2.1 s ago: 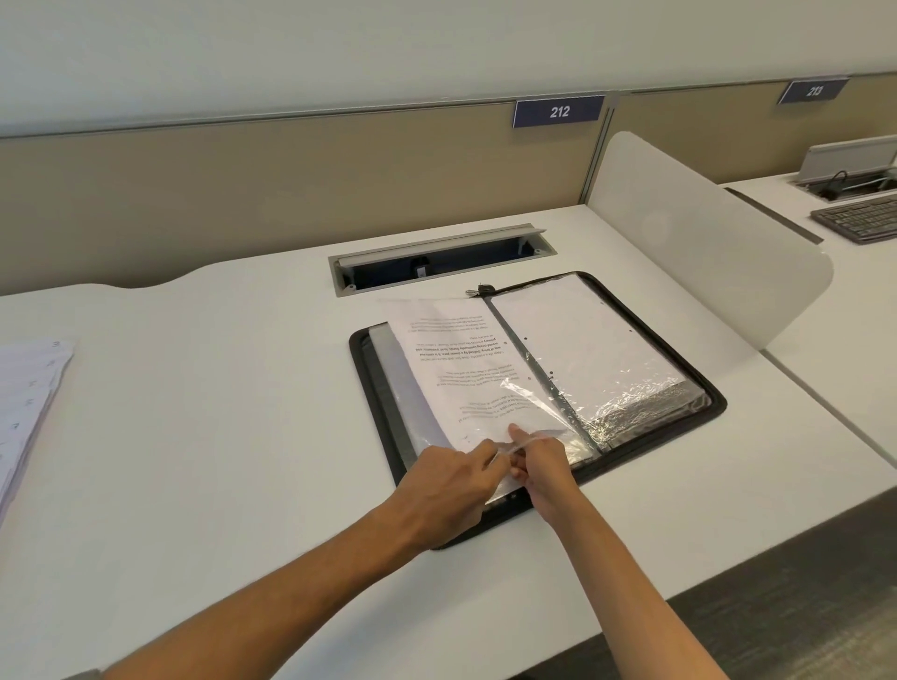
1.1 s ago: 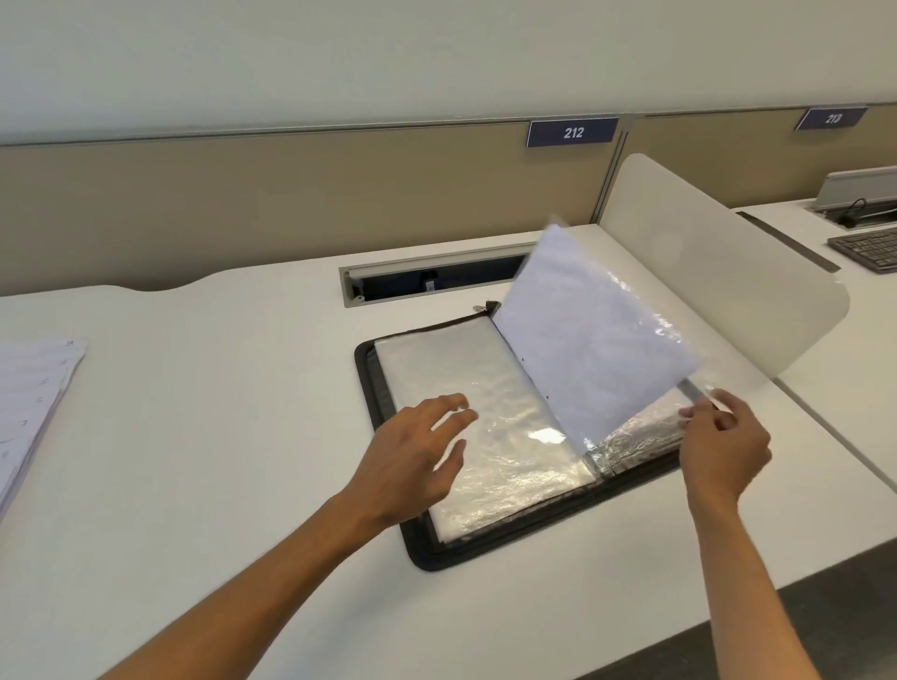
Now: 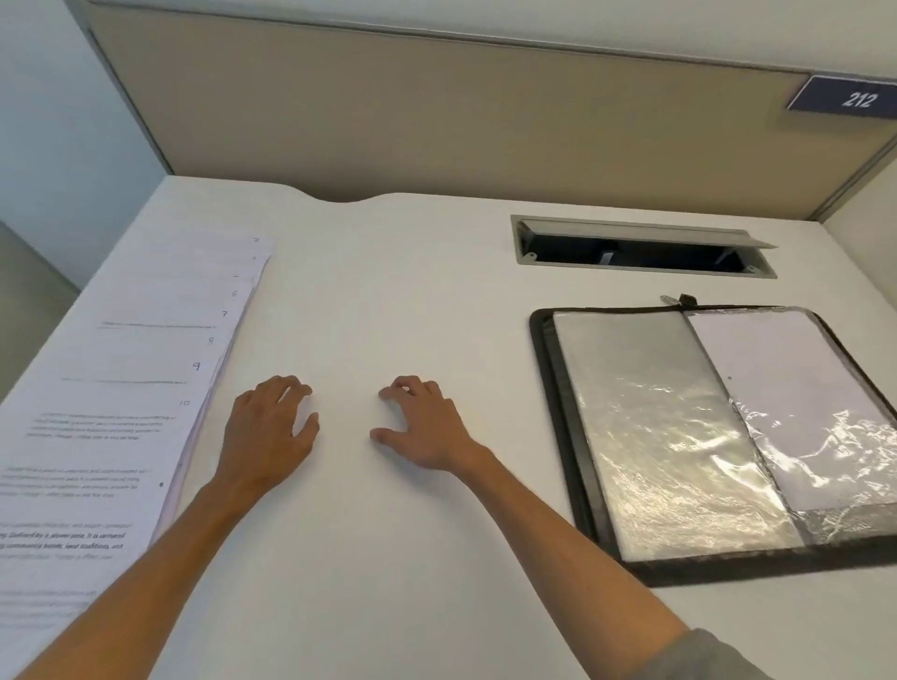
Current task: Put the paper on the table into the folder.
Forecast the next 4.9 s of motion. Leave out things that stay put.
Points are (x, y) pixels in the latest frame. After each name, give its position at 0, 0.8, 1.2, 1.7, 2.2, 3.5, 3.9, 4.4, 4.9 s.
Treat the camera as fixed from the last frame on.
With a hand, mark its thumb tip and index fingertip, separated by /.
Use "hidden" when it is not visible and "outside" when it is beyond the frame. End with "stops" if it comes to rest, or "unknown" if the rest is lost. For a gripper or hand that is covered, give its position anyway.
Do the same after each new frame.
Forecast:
printed paper sheet numbered 3: (203, 241) (203, 241) (196, 238) (229, 238) (289, 255) (427, 297) (514, 376) (714, 415) (860, 487)
left hand: (309, 418)/(299, 402) (275, 305)/(253, 266) (279, 303)/(256, 272) (276, 304)/(253, 279) (265, 295)/(259, 283) (331, 307)/(315, 293) (417, 343)/(423, 328) (515, 390)/(533, 387) (695, 551)/(678, 523)
right hand: (374, 427)/(382, 391) (263, 239)/(281, 235) (257, 245)/(258, 245) (287, 248)/(291, 244) (348, 270)/(351, 264) (531, 341)/(528, 335) (595, 393)/(590, 376) (753, 462)/(750, 443) (896, 552)/(876, 519)

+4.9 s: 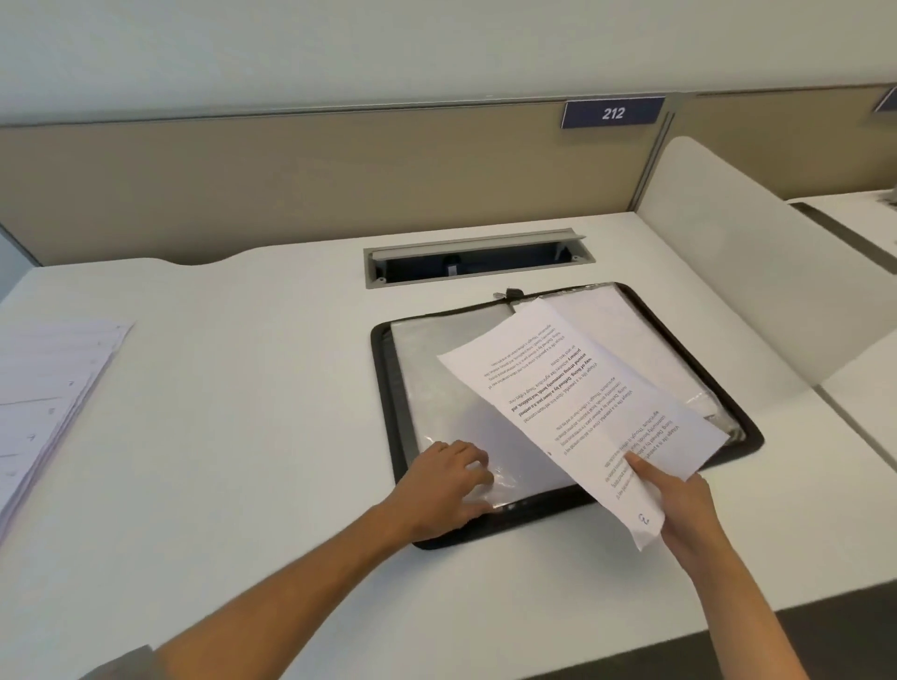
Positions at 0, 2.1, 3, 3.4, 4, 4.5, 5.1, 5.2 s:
printed paper sheet numbered 3: (582, 407) hidden hidden hidden (594, 550) (520, 450) (498, 405) (494, 390)
clear plastic sleeve: (462, 407) hidden hidden hidden (476, 400) (478, 400) (488, 405) (491, 403)

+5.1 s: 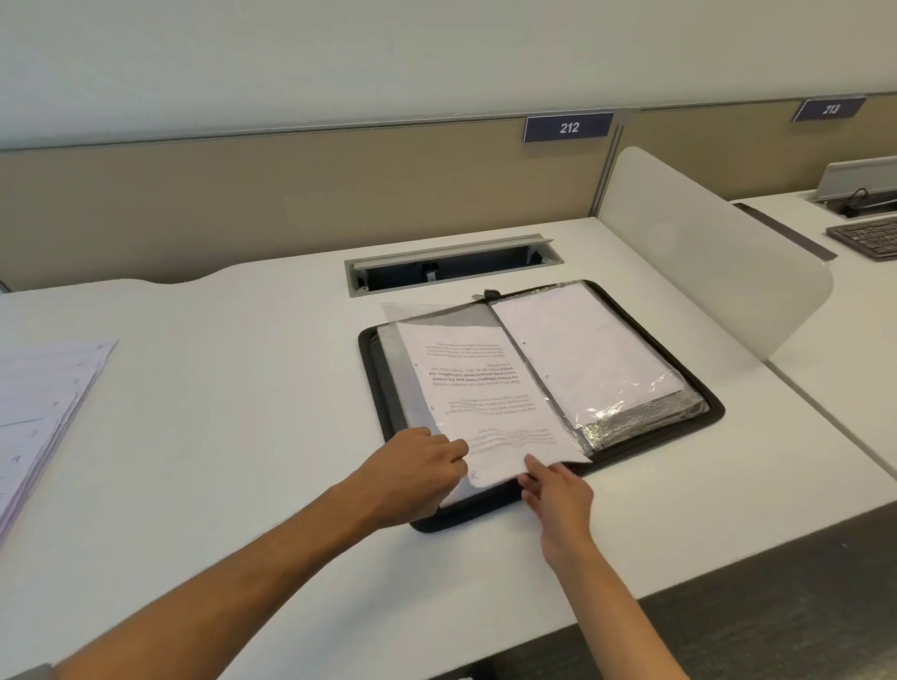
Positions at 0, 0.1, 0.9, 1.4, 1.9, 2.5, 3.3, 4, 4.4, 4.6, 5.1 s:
printed paper sheet numbered 3: (484, 400) (479, 386) (467, 375) (470, 375) (479, 358) (585, 337) (592, 352) stops
clear plastic sleeve: (476, 393) (479, 390) (474, 392) (477, 392) (486, 375) (598, 351) (603, 362) stops
left hand: (417, 487)/(425, 490) (422, 487)/(428, 490) (422, 497)/(434, 492) (430, 490)/(444, 482) (458, 451)/(503, 419) (446, 424)/(453, 391) (347, 444)/(332, 415) (128, 427)/(107, 421) (109, 388)/(81, 370) (109, 389)/(77, 380) (106, 388)/(73, 372)
right hand: (526, 464)/(527, 465) (514, 445)/(517, 445) (508, 447)/(498, 436) (505, 438)/(495, 431) (508, 413)/(508, 394) (660, 359)/(703, 333) (409, 428)/(416, 397) (191, 422)/(201, 398) (130, 376)/(143, 362) (117, 352)/(123, 332) (110, 338)/(119, 339)

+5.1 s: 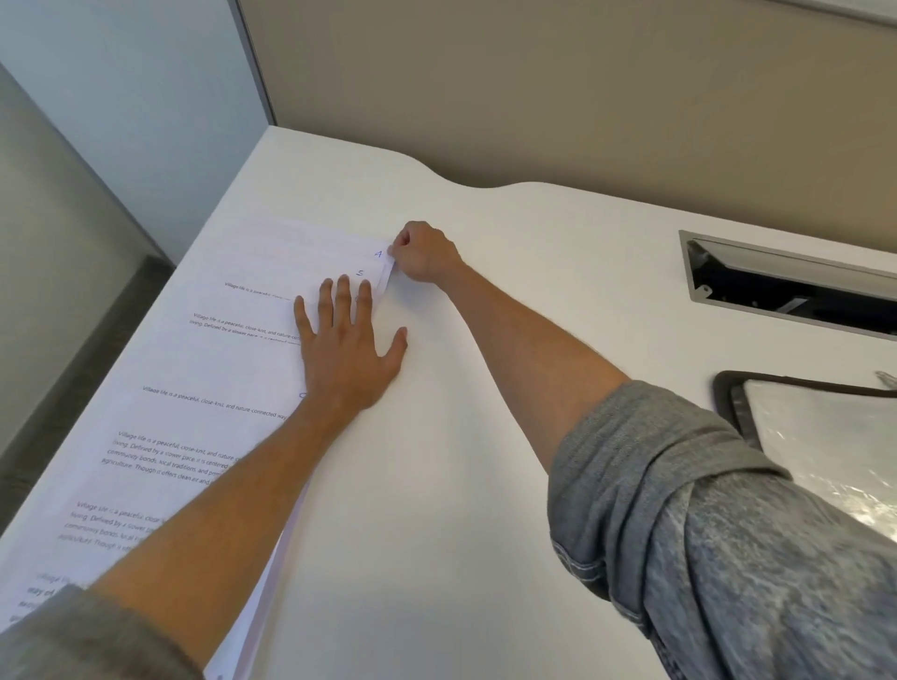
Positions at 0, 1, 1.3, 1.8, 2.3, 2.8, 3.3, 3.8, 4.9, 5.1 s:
printed paper sheet numbered 4: (320, 244) (409, 247) (438, 247) (588, 346) (651, 500) (726, 582) outside outside outside outside
clear plastic sleeve: (830, 442) (830, 442) (830, 442) (830, 442) (830, 442) (830, 442) (830, 442) (830, 442) (851, 512) (871, 525)
left hand: (397, 328)/(358, 285) (397, 330)/(355, 288) (396, 337)/(380, 298) (382, 333)/(385, 317) (522, 467)/(484, 402) (593, 526)/(562, 446) (734, 570)/(703, 539) outside outside outside
right hand: (396, 247)/(403, 250) (498, 235)/(503, 238) (529, 273)/(533, 270) (673, 421)/(686, 400) (770, 497)/(756, 493) (835, 573)/(811, 554) outside outside outside outside

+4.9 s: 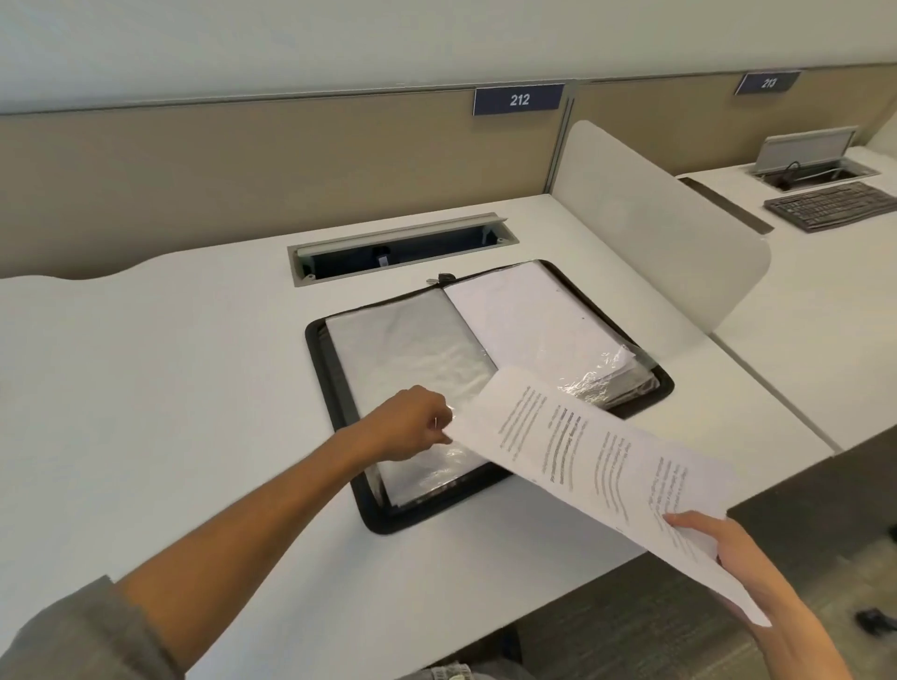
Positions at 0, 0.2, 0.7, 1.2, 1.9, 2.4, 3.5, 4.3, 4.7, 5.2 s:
printed paper sheet numbered 4: (596, 470) (595, 509) (575, 536) (574, 512) (573, 522) (540, 508) (428, 368) (426, 361) (496, 316) (538, 340)
clear plastic sleeve: (413, 367) (414, 368) (417, 370) (416, 370) (420, 375) (419, 373) (432, 377) (435, 373) (507, 324) (549, 349)
left hand: (447, 434)/(443, 432) (440, 423)/(459, 427) (420, 435)/(435, 440) (423, 431)/(418, 439) (409, 454)/(390, 460) (415, 463)/(393, 469) (439, 476)/(411, 478) (444, 448)/(445, 427) (431, 416)/(422, 384) (396, 427)/(365, 395)
right hand: (657, 512)/(648, 505) (682, 562)/(659, 543) (665, 600)/(648, 574) (632, 589)/(631, 565) (617, 609)/(626, 611) (583, 580)/(591, 569) (458, 428)/(463, 422) (433, 442)/(428, 408) (582, 332)/(589, 323) (541, 372)/(550, 342)

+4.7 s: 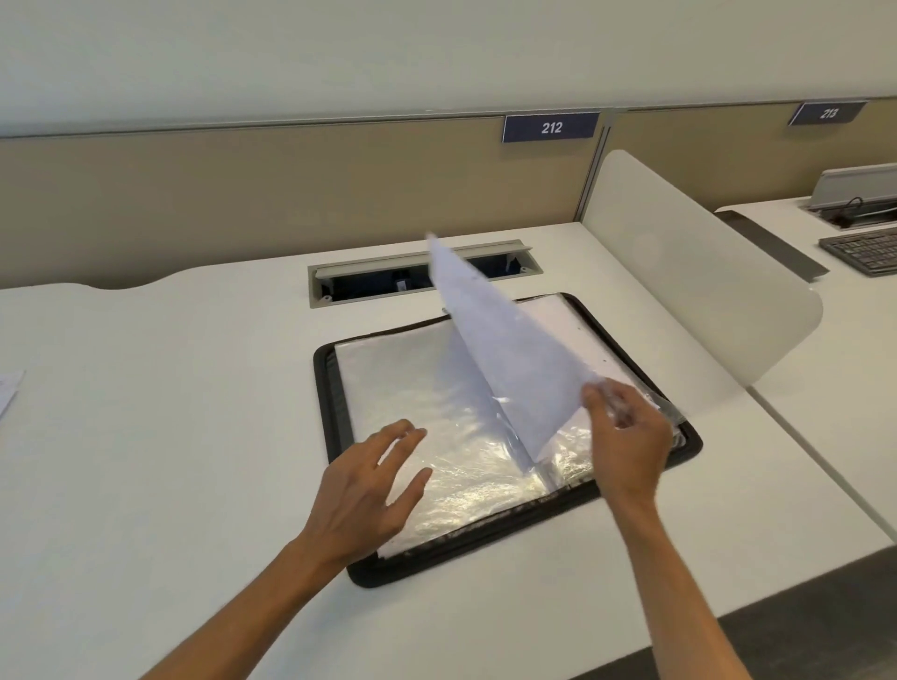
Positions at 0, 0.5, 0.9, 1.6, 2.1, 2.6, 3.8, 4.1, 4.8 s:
printed paper sheet numbered 4: (512, 351) (556, 378) (561, 364) stops
clear plastic sleeve: (521, 362) (566, 389) stops
printed paper sheet numbered 5: hidden hidden hidden outside outside outside (88, 323) (148, 324) (328, 437)
left hand: (424, 469)/(418, 431) (391, 470)/(365, 430) (391, 467)/(367, 432) (260, 485)/(250, 457) (44, 472)/(17, 465) (44, 427)/outside (34, 421)/(13, 414) (55, 395)/(66, 398) (256, 430)/(269, 425)
right hand: (597, 388)/(604, 378) (550, 423)/(565, 389) (557, 421)/(590, 392) (352, 461)/(347, 448) (118, 475)/(129, 444) (24, 381)/(53, 363) (213, 335)/(212, 326) (248, 385)/(256, 360) (386, 468)/(392, 442)

